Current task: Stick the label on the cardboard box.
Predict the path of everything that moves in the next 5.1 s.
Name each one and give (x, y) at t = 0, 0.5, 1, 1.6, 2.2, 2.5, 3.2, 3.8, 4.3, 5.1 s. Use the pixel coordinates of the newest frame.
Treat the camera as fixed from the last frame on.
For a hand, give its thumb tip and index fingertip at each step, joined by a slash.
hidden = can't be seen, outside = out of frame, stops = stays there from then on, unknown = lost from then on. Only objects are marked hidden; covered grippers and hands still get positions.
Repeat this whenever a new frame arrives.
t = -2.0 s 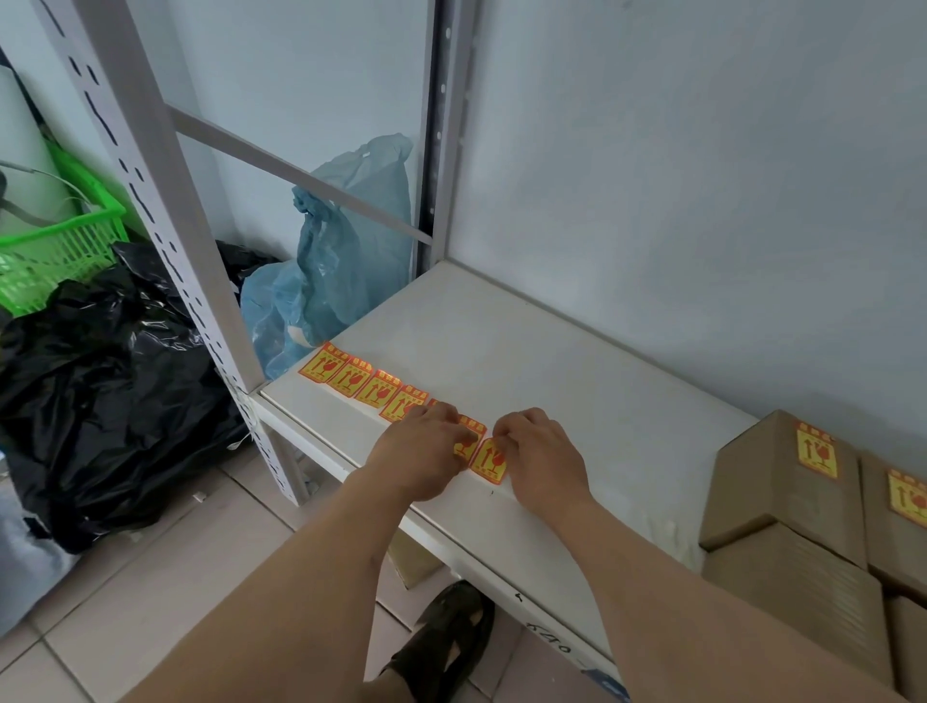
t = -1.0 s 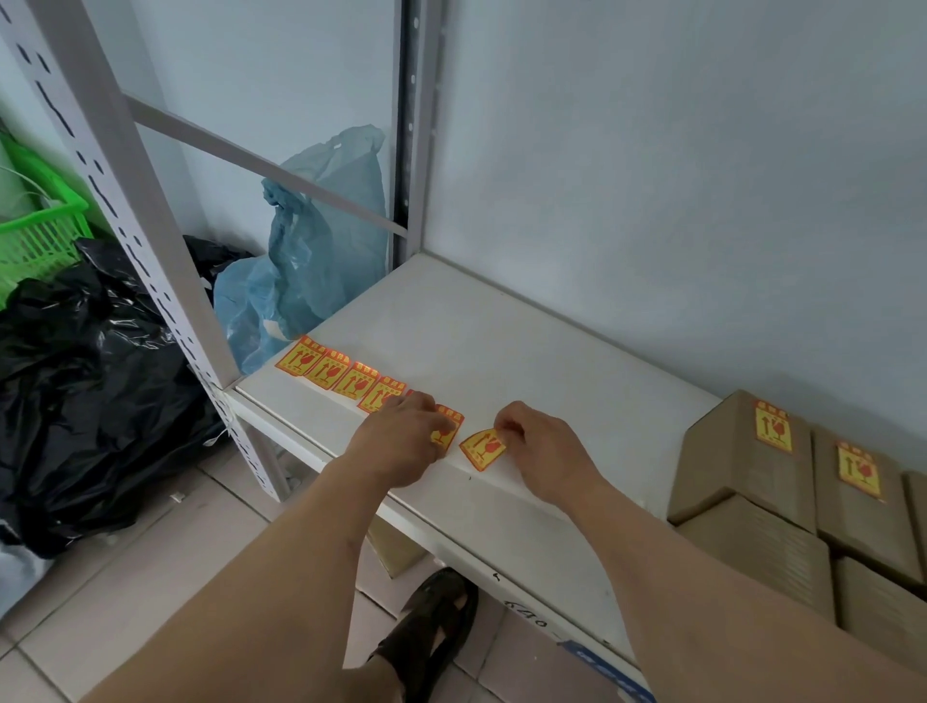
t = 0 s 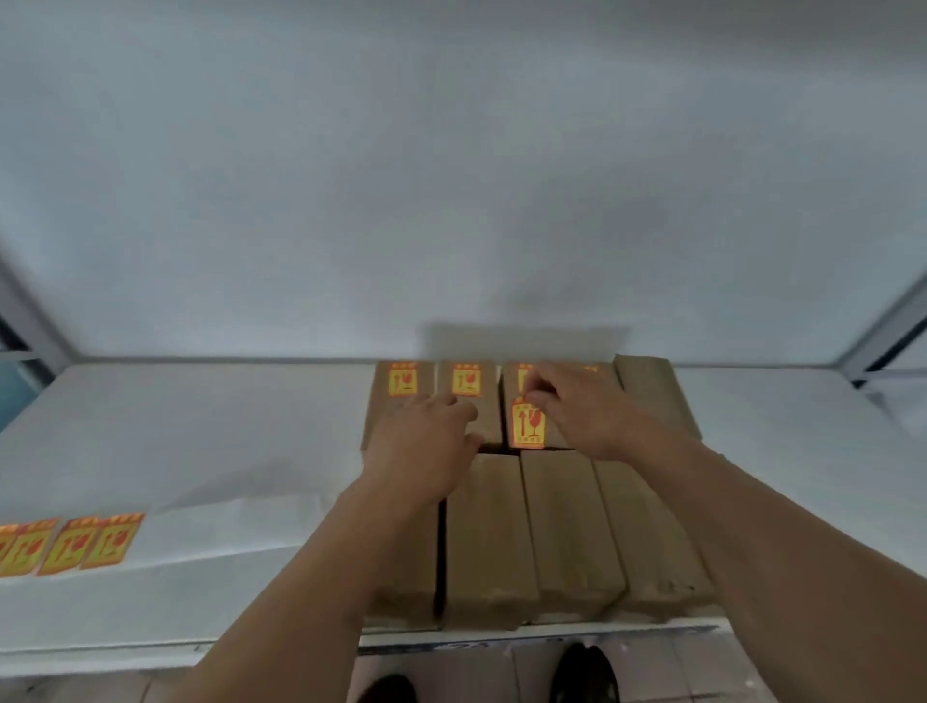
yellow and red fragile label: (527, 423) (648, 382) stops
left hand: (483, 423)/(478, 408) (639, 404)/(634, 387) (669, 426)/(662, 408) (666, 426)/(661, 410) (664, 427)/(661, 411) (663, 428)/(662, 411) (651, 426)/(659, 411) (638, 406)/(639, 389) (363, 428)/(364, 423) (51, 525)/(65, 500)
right hand: (527, 388)/(526, 400) (657, 354)/(645, 356) (657, 352)/(651, 355) (646, 362)/(641, 360) (646, 363)/(640, 362) (644, 366)/(643, 358) (633, 386)/(629, 366) (635, 367)/(626, 356) (454, 388)/(457, 392) (109, 516)/(123, 496)

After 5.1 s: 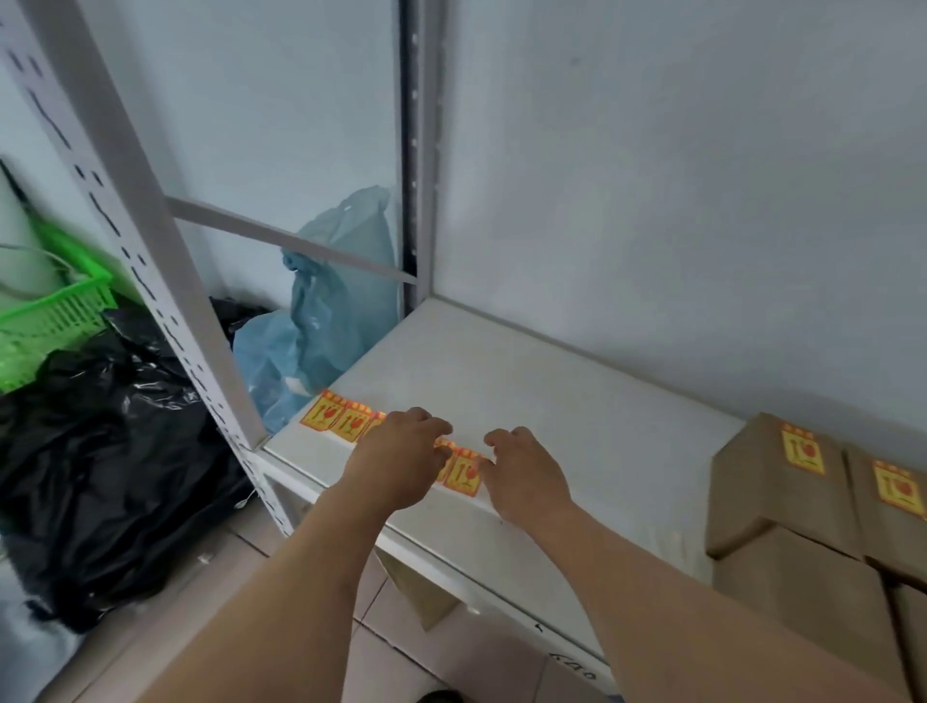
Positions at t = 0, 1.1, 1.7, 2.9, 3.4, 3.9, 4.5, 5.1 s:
yellow and red fragile label: (465, 471) (466, 474) (612, 520) (845, 594) (836, 585) (831, 584) (832, 580) (823, 579)
left hand: (449, 439)/(452, 420) (445, 469)/(458, 442) (555, 479)/(553, 454) (838, 662)/(778, 570) (838, 664)/(782, 571) (840, 664)/(782, 572) (832, 657)/(784, 578) (833, 657)/(783, 575)
right hand: (481, 451)/(483, 436) (493, 459)/(488, 456) (641, 491)/(641, 499) (859, 573)/(864, 566) (846, 567)/(851, 560) (837, 571)/(844, 555) (817, 591)/(806, 526) (826, 597)/(817, 541)

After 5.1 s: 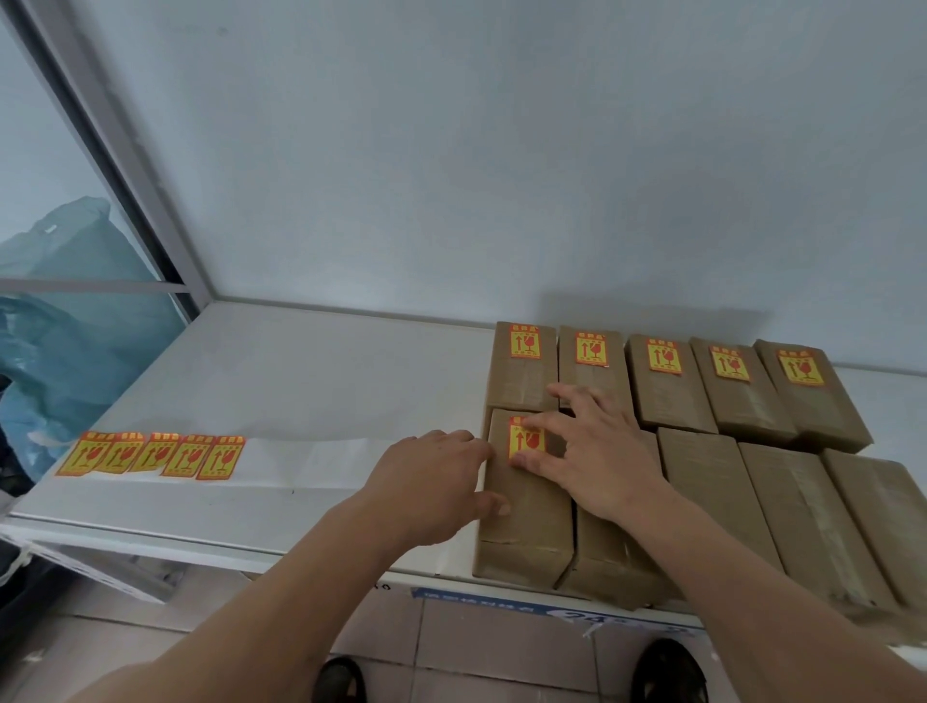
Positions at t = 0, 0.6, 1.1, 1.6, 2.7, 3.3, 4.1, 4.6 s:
yellow and red fragile label: (222, 457) (222, 457) (222, 457) hidden (221, 459) (269, 448) (621, 447) (626, 457)
left hand: (515, 493)/(497, 446) (511, 493)/(493, 452) (487, 471)/(475, 429) (248, 436)/(240, 419) (188, 470)/(196, 440) (213, 456)/(218, 430) (545, 461)/(548, 441) (610, 526)/(590, 473)
right hand: (513, 451)/(522, 411) (507, 448)/(503, 411) (518, 445)/(523, 408) (314, 419)/(322, 412) (229, 441)/(240, 434) (296, 420)/(293, 426) (630, 414)/(631, 427) (625, 431)/(628, 429)

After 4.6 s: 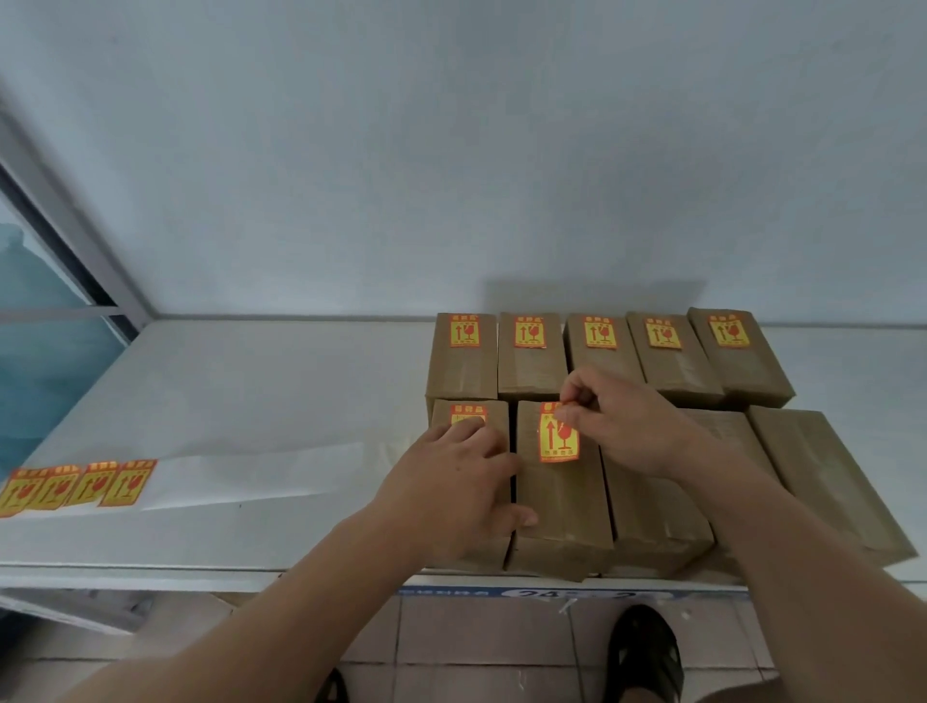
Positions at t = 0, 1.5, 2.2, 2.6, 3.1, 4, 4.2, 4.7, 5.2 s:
left hand: (540, 502)/(526, 453) (537, 507)/(520, 461) (538, 505)/(521, 458) (538, 506)/(517, 461) (335, 472)/(325, 447) (83, 476)/(87, 458) (91, 494)/(102, 467) stops
right hand: (554, 409)/(557, 407) (545, 446)/(544, 400) (524, 446)/(521, 408) (551, 447)/(550, 405) (425, 422)/(427, 417) (125, 466)/(138, 451) (117, 466)/(133, 451) (104, 471)/(116, 449) (121, 485)/(123, 460)

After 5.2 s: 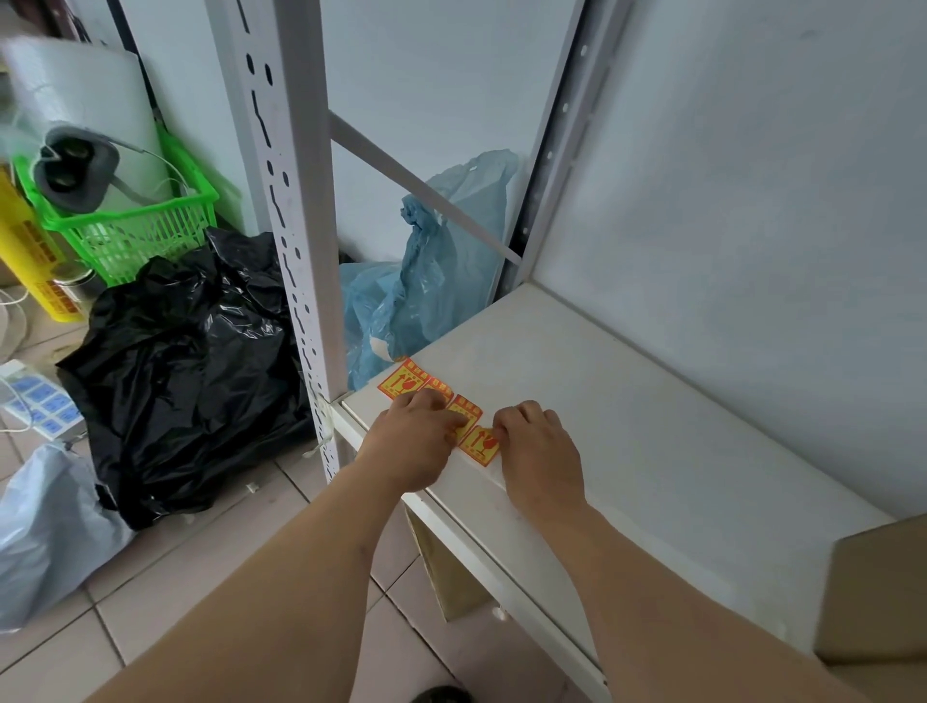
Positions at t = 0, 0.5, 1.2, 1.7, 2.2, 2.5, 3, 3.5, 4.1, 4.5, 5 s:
yellow and red fragile label: (481, 444) (542, 471) outside outside outside outside outside outside outside outside outside
left hand: (461, 431)/(467, 407) (497, 431)/(495, 407) outside outside outside outside outside outside outside outside outside
right hand: (485, 441)/(494, 418) (573, 446)/(566, 454) outside outside outside outside outside outside outside outside outside

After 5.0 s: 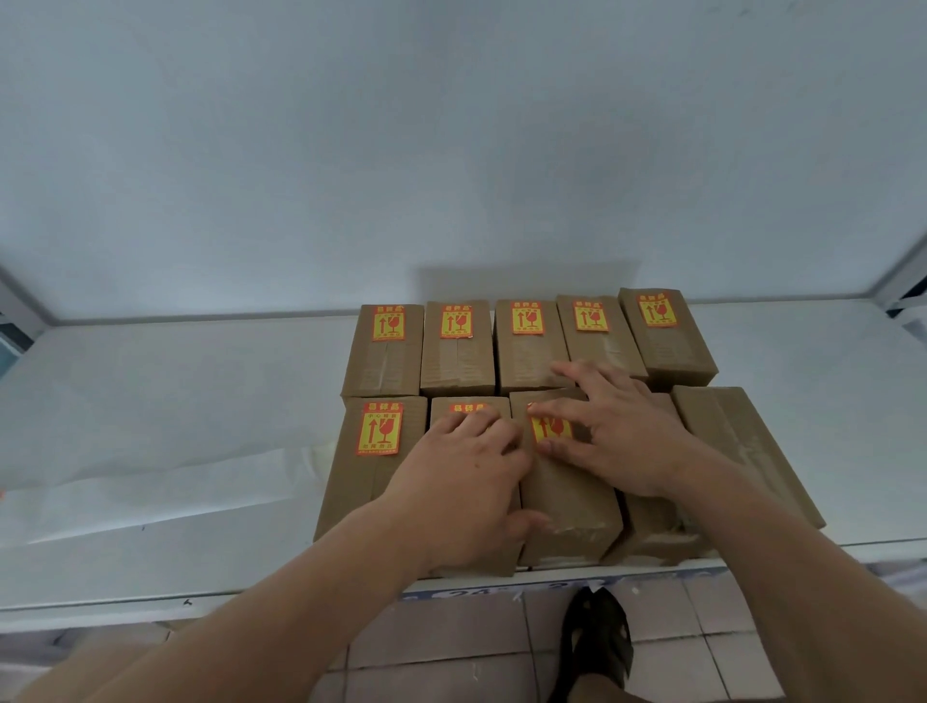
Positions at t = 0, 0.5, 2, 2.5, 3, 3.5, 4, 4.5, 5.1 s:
yellow and red fragile label: outside outside outside outside (78, 469) (393, 416) (628, 415) (657, 421) (643, 421)
left hand: (559, 514)/(532, 451) (551, 498)/(530, 444) outside outside (36, 488)/(34, 462) (336, 466)/(340, 460) (588, 478)/(574, 453) (671, 548)/(657, 506) (659, 536)/(656, 506)
right hand: (539, 440)/(524, 398) (549, 439)/(541, 397) outside outside (84, 444)/(96, 448) (404, 388)/(403, 396) (643, 388)/(638, 398) (665, 396)/(663, 400) (646, 405)/(643, 402)

